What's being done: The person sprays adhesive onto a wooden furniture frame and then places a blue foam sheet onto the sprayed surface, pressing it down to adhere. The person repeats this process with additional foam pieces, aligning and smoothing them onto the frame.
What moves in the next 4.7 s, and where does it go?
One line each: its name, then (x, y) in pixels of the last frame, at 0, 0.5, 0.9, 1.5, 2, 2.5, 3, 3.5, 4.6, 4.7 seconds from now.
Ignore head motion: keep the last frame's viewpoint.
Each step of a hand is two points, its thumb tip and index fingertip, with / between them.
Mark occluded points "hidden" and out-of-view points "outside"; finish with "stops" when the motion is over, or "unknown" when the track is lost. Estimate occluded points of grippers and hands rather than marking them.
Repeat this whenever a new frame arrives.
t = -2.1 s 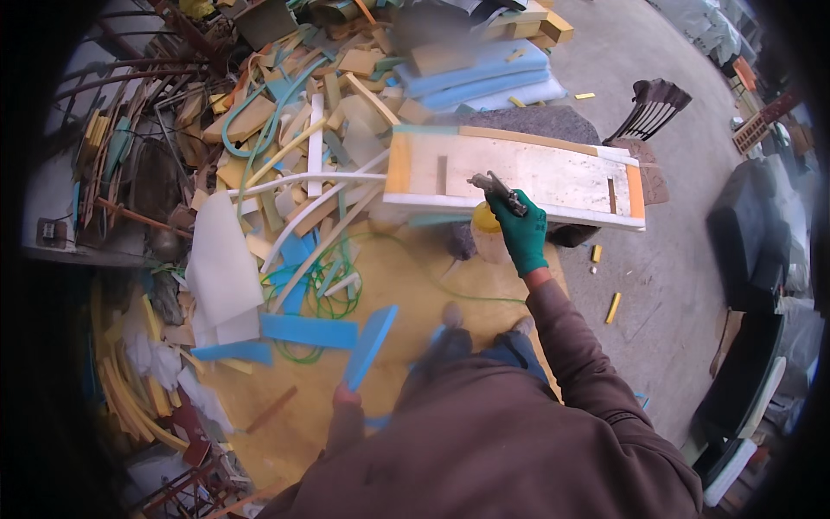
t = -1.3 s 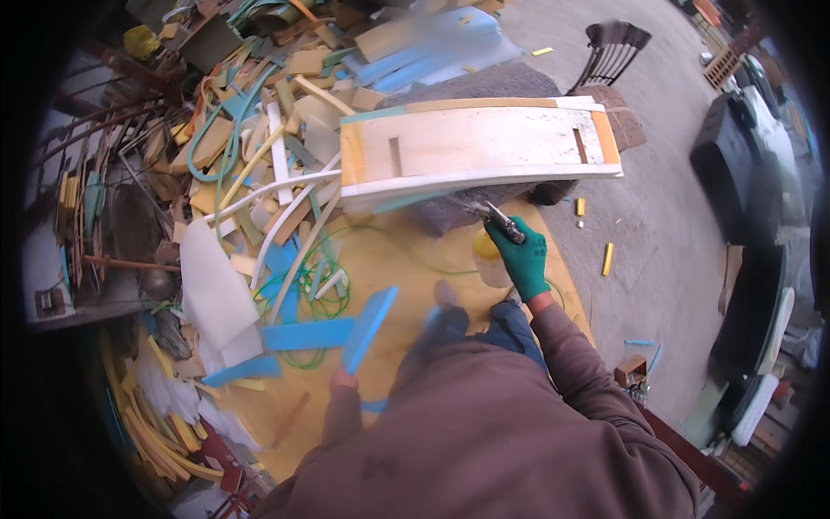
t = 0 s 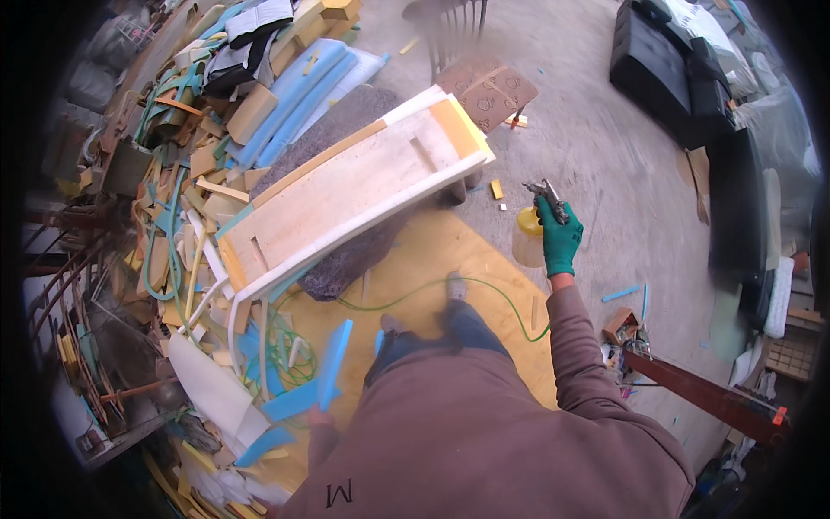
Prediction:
spray gun with yellow-lidded cup: (538, 218) (522, 157) (468, 164) (343, 219) (266, 266) (240, 302) (247, 338) (316, 315) (383, 322) (394, 318)
large blue foam sheet: (333, 363) (343, 371) (355, 382) (346, 398) (339, 407) (340, 410) (338, 406) (331, 393) (312, 369) (310, 366)
left hand: (326, 409)/(319, 401) (346, 423)/(340, 413) (358, 430)/(353, 424) (355, 444)/(349, 437) (354, 450)/(348, 444) (356, 452)/(351, 446) (349, 448)/(344, 441) (335, 438)/(331, 430) (306, 410)/(303, 403) (305, 407)/(302, 401)
right hand: (540, 201)/(544, 207) (517, 146)/(524, 154) (470, 149)/(478, 151) (368, 188)/(383, 189) (295, 228)/(311, 227) (268, 266)/(280, 260) (283, 307)/(290, 295) (365, 274)/(367, 266) (422, 283)/(430, 280) (432, 281)/(440, 279)

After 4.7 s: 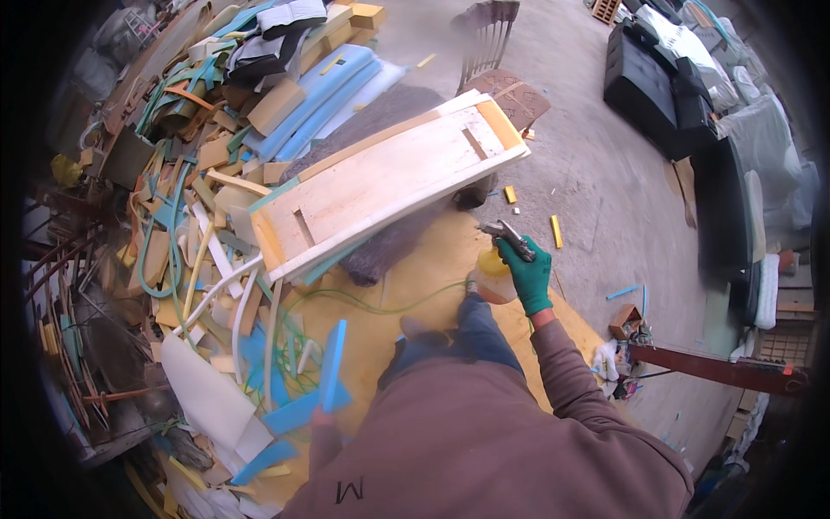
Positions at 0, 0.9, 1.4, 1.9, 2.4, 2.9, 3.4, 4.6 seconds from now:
spray gun with yellow-lidded cup: (501, 256) (558, 222) (556, 182) (536, 99) (521, 101) stops
large blue foam sheet: (333, 365) (335, 352) (333, 350) (350, 418) (279, 465) (193, 317) (362, 116) (441, 126)
left hand: (329, 410)/(324, 404) (329, 404)/(324, 393) (334, 397)/(328, 389) (368, 450)/(352, 450) (363, 517)/outside (225, 421)/(181, 436) (346, 189)/(315, 168) (379, 87)/(367, 90)
right hand: (502, 244)/(506, 244) (564, 212)/(565, 214) (555, 180)/(555, 179) (534, 103)/(536, 105) (529, 116)/(526, 120) (537, 119)/(543, 125) (472, 160)/(444, 161) (493, 158)/(471, 172)

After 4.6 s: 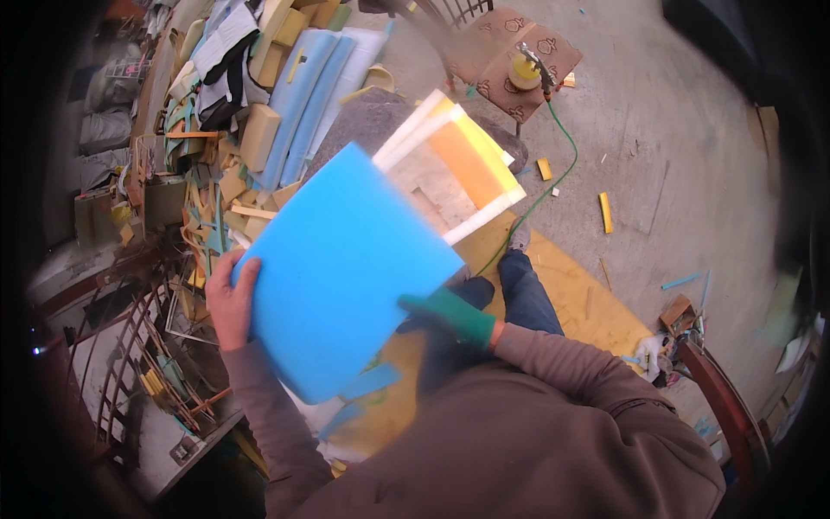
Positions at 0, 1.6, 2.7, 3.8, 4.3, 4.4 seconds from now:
large blue foam sheet: (344, 266) (423, 205) (429, 206) (427, 210) (380, 232) (371, 243)
left hand: (256, 262)/(252, 259) (417, 121)/(412, 120) (426, 120)/(420, 113) (482, 180)/(479, 178) (463, 218)/(458, 198) (428, 258)/(421, 243)
right hand: (412, 303)/(400, 302) (441, 232)/(445, 249) (450, 229)/(447, 257) (472, 242)/(477, 249) (504, 216)/(517, 186) (514, 210)/(524, 185)

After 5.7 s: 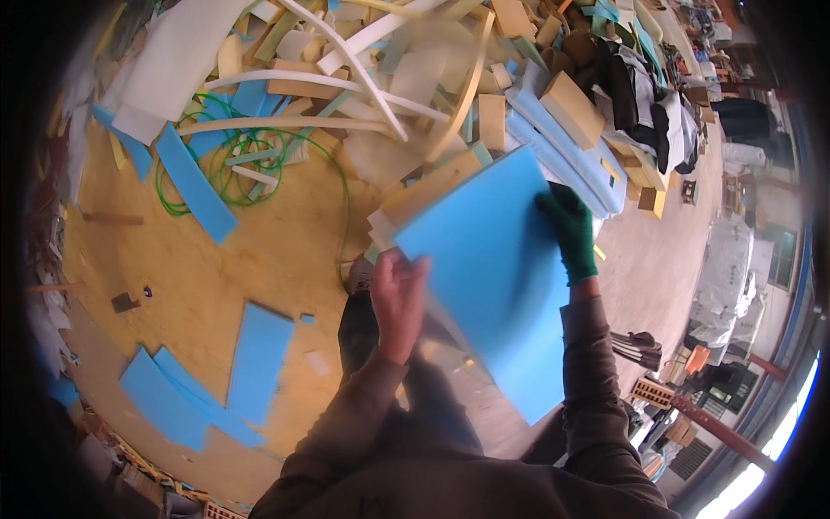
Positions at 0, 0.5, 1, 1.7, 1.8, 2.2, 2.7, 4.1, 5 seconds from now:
large blue foam sheet: (493, 272) (475, 253) (470, 251) (467, 252) (466, 254) (465, 254) (462, 256) (460, 270) (480, 290)
left hand: (422, 260)/(410, 252) (414, 248)/(398, 248) (407, 257)/(397, 258) (407, 252)/(397, 252) (406, 252)/(396, 251) (403, 246)/(392, 248) (395, 249)/(388, 254) (395, 221)/(369, 205) (445, 290)/(436, 306)
right hand: (541, 195)/(541, 185) (513, 187)/(509, 182) (509, 182)/(508, 179) (505, 181)/(511, 168) (504, 178)/(510, 159) (500, 172)/(500, 155) (500, 174)/(497, 155) (472, 162)/(475, 153) (502, 233)/(520, 206)

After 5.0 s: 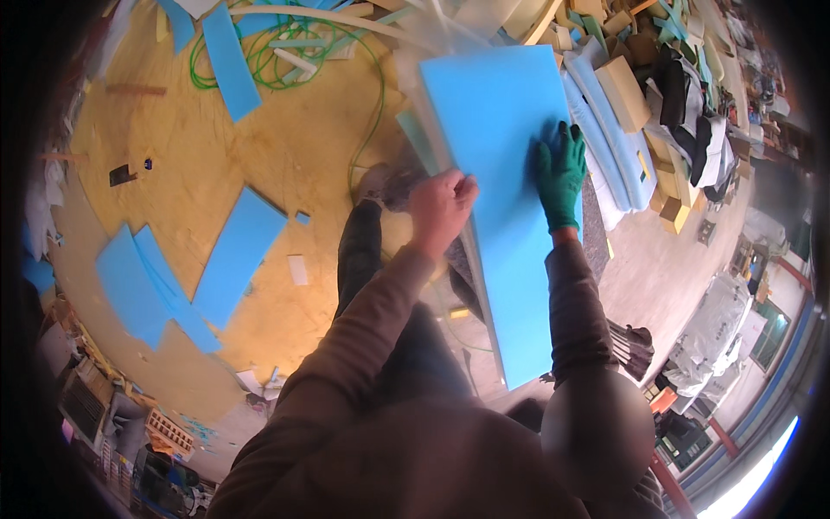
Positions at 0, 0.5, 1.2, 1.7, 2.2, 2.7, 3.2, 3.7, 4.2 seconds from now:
large blue foam sheet: (508, 195) (508, 193) (515, 211) (523, 243) (523, 243) (522, 234) (537, 270) (541, 261) (552, 247)
left hand: (473, 178)/(458, 194) (460, 183)/(448, 198) (490, 273)/(470, 280) (490, 276)/(474, 278) (485, 277)/(468, 277) (492, 220)/(492, 206) (556, 233)/(566, 225) (562, 244)/(569, 246) (556, 181)/(578, 170)
right hand: (542, 147)/(566, 127) (524, 142)/(556, 121) (534, 222)/(556, 198) (520, 235)/(541, 211) (519, 234)/(538, 210) (510, 238)/(531, 217) (547, 303)/(572, 304) (556, 292)/(567, 282) (562, 290)/(571, 282)

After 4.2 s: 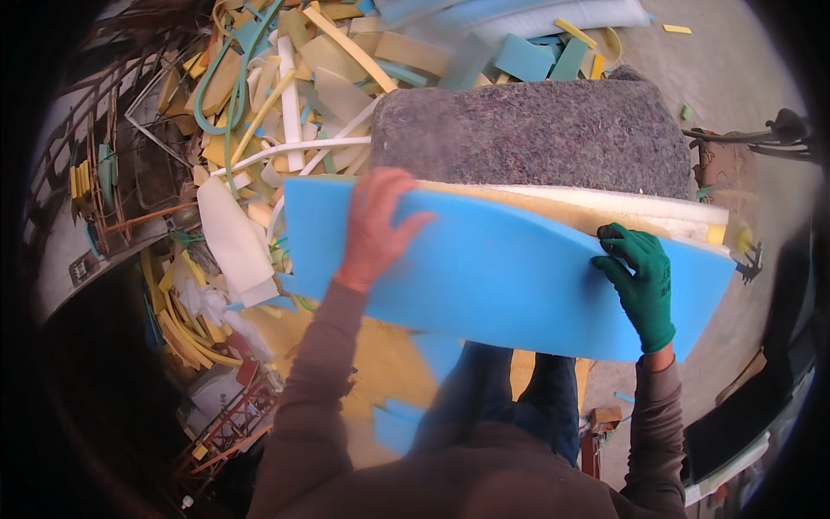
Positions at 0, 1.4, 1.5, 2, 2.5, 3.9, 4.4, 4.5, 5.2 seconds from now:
large blue foam sheet: (499, 272) (457, 262) (454, 262) (449, 269) (441, 270) (451, 258) (476, 261) (477, 261) (527, 273)
left hand: (431, 216)/(419, 187) (384, 207)/(371, 191) (374, 208)/(362, 182) (363, 210)/(356, 202) (351, 213)/(344, 211) (365, 188)/(357, 183) (436, 208)/(428, 188) (440, 207)/(433, 191) (479, 205)/(478, 187)
right hand: (599, 261)/(605, 237) (517, 247)/(515, 224) (515, 248)/(516, 225) (518, 259)/(514, 239) (521, 268)/(512, 252) (519, 226)/(521, 205) (510, 220)/(516, 207) (507, 218)/(513, 204) (610, 237)/(623, 198)

